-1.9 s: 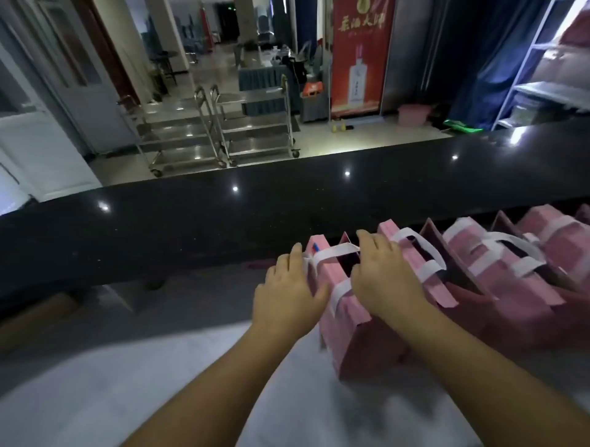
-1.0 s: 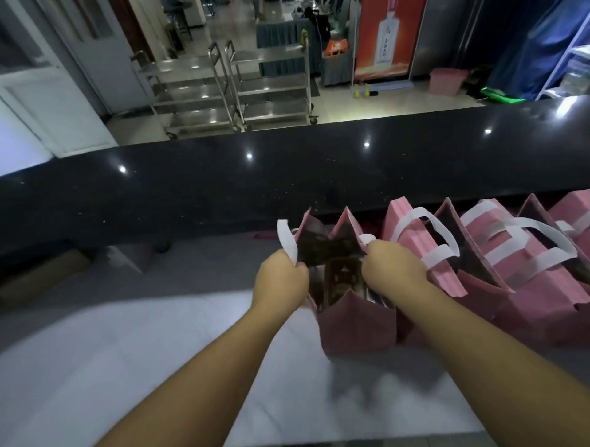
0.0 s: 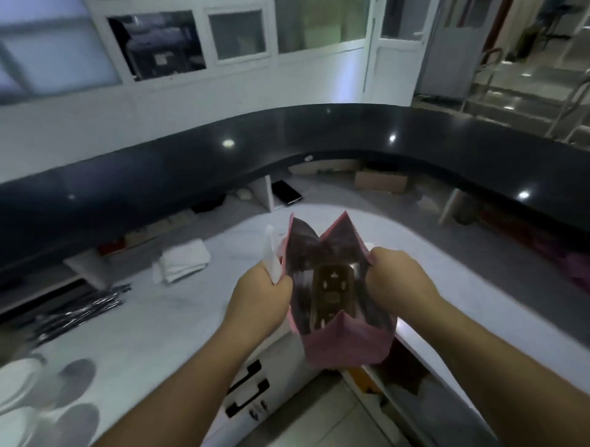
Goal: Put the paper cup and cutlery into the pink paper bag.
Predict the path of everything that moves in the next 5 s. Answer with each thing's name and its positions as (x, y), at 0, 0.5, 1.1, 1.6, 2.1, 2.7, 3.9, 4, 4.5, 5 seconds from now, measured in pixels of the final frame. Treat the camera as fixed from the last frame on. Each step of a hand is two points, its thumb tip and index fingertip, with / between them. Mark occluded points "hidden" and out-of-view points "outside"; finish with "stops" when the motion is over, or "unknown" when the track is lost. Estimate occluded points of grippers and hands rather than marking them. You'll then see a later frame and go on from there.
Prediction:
pink paper bag with white handles: (337, 297) (197, 314) (122, 316) (115, 320) (109, 319) (122, 336) (125, 316) (124, 317) (120, 319) (117, 317)
white paper cup with white lid: (18, 384) (18, 384) (18, 384) (18, 384) (22, 378) (65, 256) (142, 296) (142, 299) (139, 299) (123, 296)
white paper cup with white lid: (17, 430) (17, 430) (17, 430) (17, 430) (17, 430) (17, 430) hidden hidden hidden (3, 426)
left hand: (288, 267)/(291, 273) (127, 316)/(141, 318) (34, 328)/(54, 323) (37, 353)/(49, 310) (24, 392)/(18, 360) (68, 278)/(65, 223) (133, 307)/(132, 286) (134, 312)/(129, 291) (132, 315)/(132, 294) (31, 404)/(29, 360)
right hand: (371, 267)/(369, 273) (219, 276)/(221, 282) (143, 277)/(144, 282) (130, 281)/(136, 294) (130, 284)/(132, 294) (135, 284)/(145, 294) (152, 277)/(158, 286) (153, 278)/(159, 288) (147, 278)/(152, 287) (135, 277)/(147, 291)

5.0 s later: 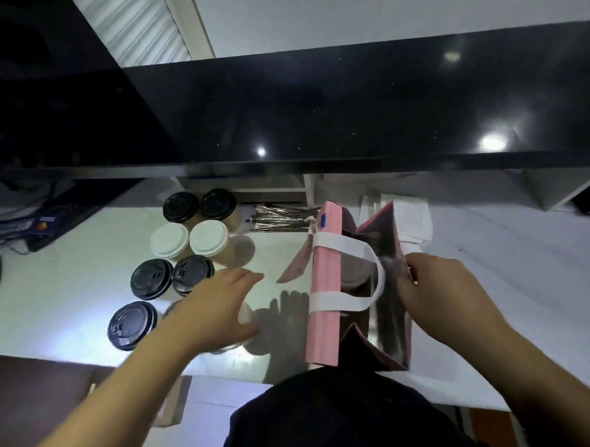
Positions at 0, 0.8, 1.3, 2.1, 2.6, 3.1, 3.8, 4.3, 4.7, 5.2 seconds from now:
pink paper bag with white handles: (355, 290) (360, 293) (369, 295) (360, 294) (357, 289) (368, 274) (373, 266) stops
white paper cup with white lid: (238, 324) (306, 199) (375, 301) (365, 326) (365, 328) (368, 300) stops
left hand: (260, 322)/(263, 271) (310, 250)/(301, 144) (377, 322)/(388, 272) (356, 331)/(382, 295) (346, 320)/(375, 303) (327, 188)/(330, 193) (272, 236)/(280, 230) (281, 237)/(289, 234) (282, 238)/(293, 229) (286, 245)/(288, 244)
right hand: (396, 260)/(403, 285) (393, 260)/(403, 285) (416, 270)/(430, 299) (421, 275)/(430, 296) (418, 270)/(423, 290) (423, 245)/(430, 276) (416, 247)/(421, 271) (414, 245)/(414, 271) stops

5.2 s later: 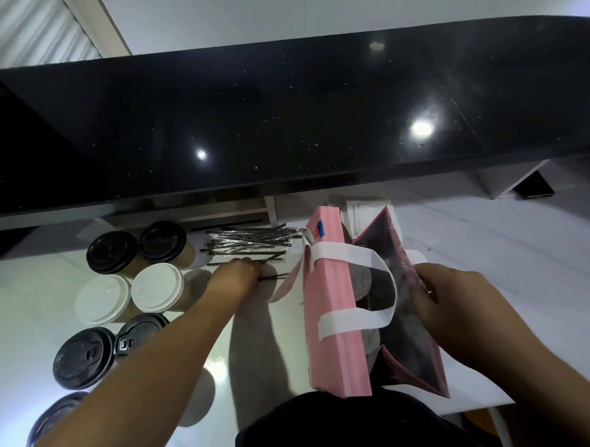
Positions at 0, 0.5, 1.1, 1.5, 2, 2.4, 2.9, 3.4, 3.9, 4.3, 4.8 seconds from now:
pink paper bag with white handles: (365, 304) (367, 306) (372, 310) (384, 325) (380, 317) (377, 323) (357, 319) (364, 334) (363, 321) (358, 307) (360, 301)
wrapped black straws: (261, 270) (248, 252) (292, 179) (394, 238) (382, 315) (382, 315) (382, 315) hidden hidden hidden hidden
left hand: (254, 274)/(256, 270) (236, 261)/(237, 256) (307, 197)/(328, 184) (418, 256)/(428, 262) (358, 281)/(375, 263) (400, 391)/(342, 334) (304, 329)/(296, 349) (284, 261)/(290, 269) (300, 258)/(303, 263) (295, 251)/(298, 256) (295, 248)/(296, 254)
right hand: (406, 277)/(410, 301) (410, 273)/(416, 301) (414, 275)/(428, 303) (428, 276)/(446, 310) (422, 280)/(436, 302) (388, 259)/(387, 215) (405, 232)/(401, 232) (431, 321)/(420, 329) (414, 235)/(405, 235) (356, 222)/(367, 219) (356, 227)/(368, 225)

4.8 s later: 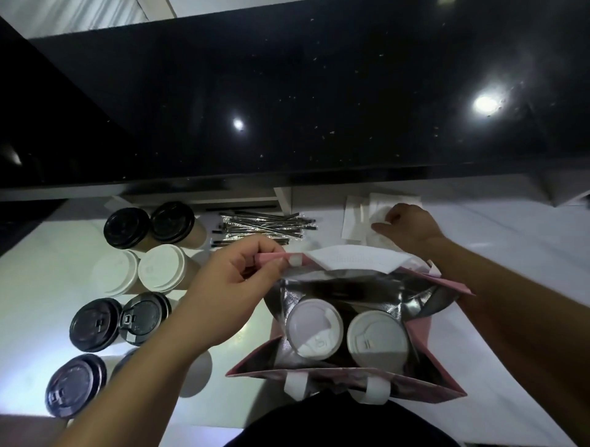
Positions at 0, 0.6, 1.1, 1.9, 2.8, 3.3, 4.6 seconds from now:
pink paper bag with white handles: (347, 327) (347, 326) (347, 329) (342, 355) (336, 371) (348, 377) (349, 358)
white paper napkin: (389, 212) (392, 214) (443, 213) (351, 347) (332, 364) (346, 357) hidden
left hand: (281, 258)/(286, 262) (281, 260)/(286, 263) (281, 255)/(282, 255) (277, 251)/(284, 260) (282, 277)/(286, 280) (251, 388)/(266, 342) (268, 330)/(278, 335)
right hand: (374, 225)/(389, 224) (396, 218)/(393, 219) (446, 210)/(443, 210) (359, 322)/(341, 298) (372, 370)/(350, 359) (430, 426)/(419, 362) (419, 353)/(427, 327)

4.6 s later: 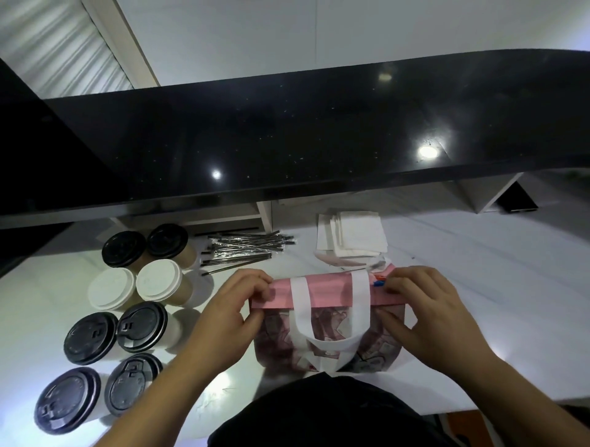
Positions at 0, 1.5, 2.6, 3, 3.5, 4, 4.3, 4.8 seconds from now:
pink paper bag with white handles: (328, 321) (331, 323) (327, 321) (321, 323) (334, 326) (262, 113) (209, 60) (182, 85)
left hand: (260, 309)/(270, 300) (330, 289)/(341, 280) (264, 291)/(276, 281) (267, 287)/(273, 276) (197, 242)/(233, 251) (145, 147)/(190, 155) (155, 110)/(167, 109) (146, 108)/(168, 111)
right hand: (382, 312)/(385, 291) (366, 299)/(362, 286) (400, 300)/(393, 292) (375, 325)/(352, 295) (354, 269)/(351, 279) outside outside outside/(176, 2)

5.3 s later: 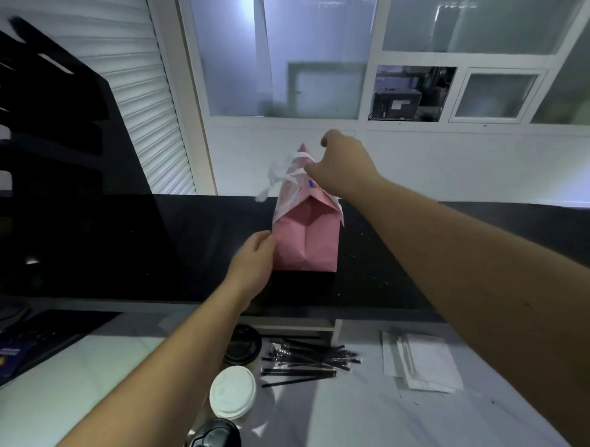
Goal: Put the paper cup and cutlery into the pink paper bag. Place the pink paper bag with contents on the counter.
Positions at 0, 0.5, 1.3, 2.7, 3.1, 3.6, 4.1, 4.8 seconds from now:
left hand: (272, 235)/(276, 229) (340, 338)/(329, 309) unknown
right hand: (313, 161)/(324, 151) (381, 319)/(393, 294) unknown

